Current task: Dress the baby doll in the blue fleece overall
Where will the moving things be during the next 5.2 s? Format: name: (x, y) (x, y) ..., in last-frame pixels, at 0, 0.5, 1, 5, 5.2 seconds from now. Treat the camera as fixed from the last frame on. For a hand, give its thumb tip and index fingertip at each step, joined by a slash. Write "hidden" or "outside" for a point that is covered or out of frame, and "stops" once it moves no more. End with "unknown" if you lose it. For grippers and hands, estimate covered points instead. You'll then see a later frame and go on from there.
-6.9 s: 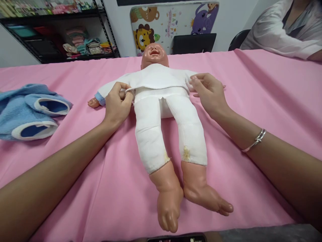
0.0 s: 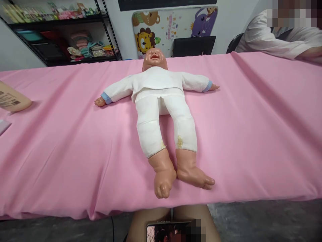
baby doll in white clothes: (158, 93) (158, 93) (158, 93) (158, 93) (155, 87)
blue fleece overall: hidden hidden (206, 177) (158, 117) (159, 116)

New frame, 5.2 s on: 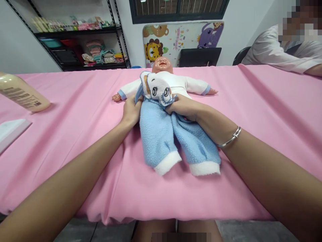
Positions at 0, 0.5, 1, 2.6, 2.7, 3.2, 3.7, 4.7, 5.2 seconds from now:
blue fleece overall: (170, 123) (171, 118) (168, 118) (166, 108) stops
left hand: (143, 96)/(143, 101) (158, 101)/(147, 117) (141, 94)/(139, 108) unknown
right hand: (167, 112)/(166, 106) (169, 106)/(169, 95) (167, 110)/(169, 101) (171, 94)/(173, 96) (171, 94)/(174, 97) (172, 94)/(177, 97) (172, 95)/(175, 97) (173, 95)/(175, 96) (174, 98)/(173, 99)

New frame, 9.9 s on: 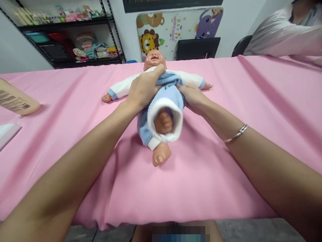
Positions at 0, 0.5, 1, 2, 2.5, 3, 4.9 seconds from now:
baby doll in white clothes: (158, 93) (158, 93) (154, 95) (157, 95) (158, 98) (160, 101) (159, 105)
blue fleece overall: (162, 97) (163, 110) (153, 115) (157, 109) (159, 112) (161, 116) (162, 118)
left hand: (164, 87)/(165, 80) (140, 87)/(137, 92) (139, 85)/(134, 91) (143, 92)/(137, 92) unknown

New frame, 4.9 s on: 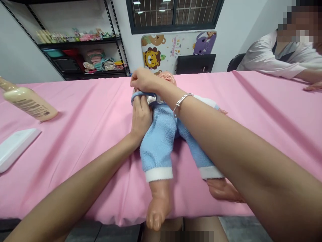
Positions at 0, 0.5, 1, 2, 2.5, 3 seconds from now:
blue fleece overall: (170, 124) (172, 125) (172, 124) (173, 123) (176, 126) (177, 126)
left hand: (149, 106)/(145, 92) (151, 107)/(151, 107) (153, 107)/(148, 100) unknown
right hand: (132, 83)/(134, 88) (133, 106)/(143, 101) unknown

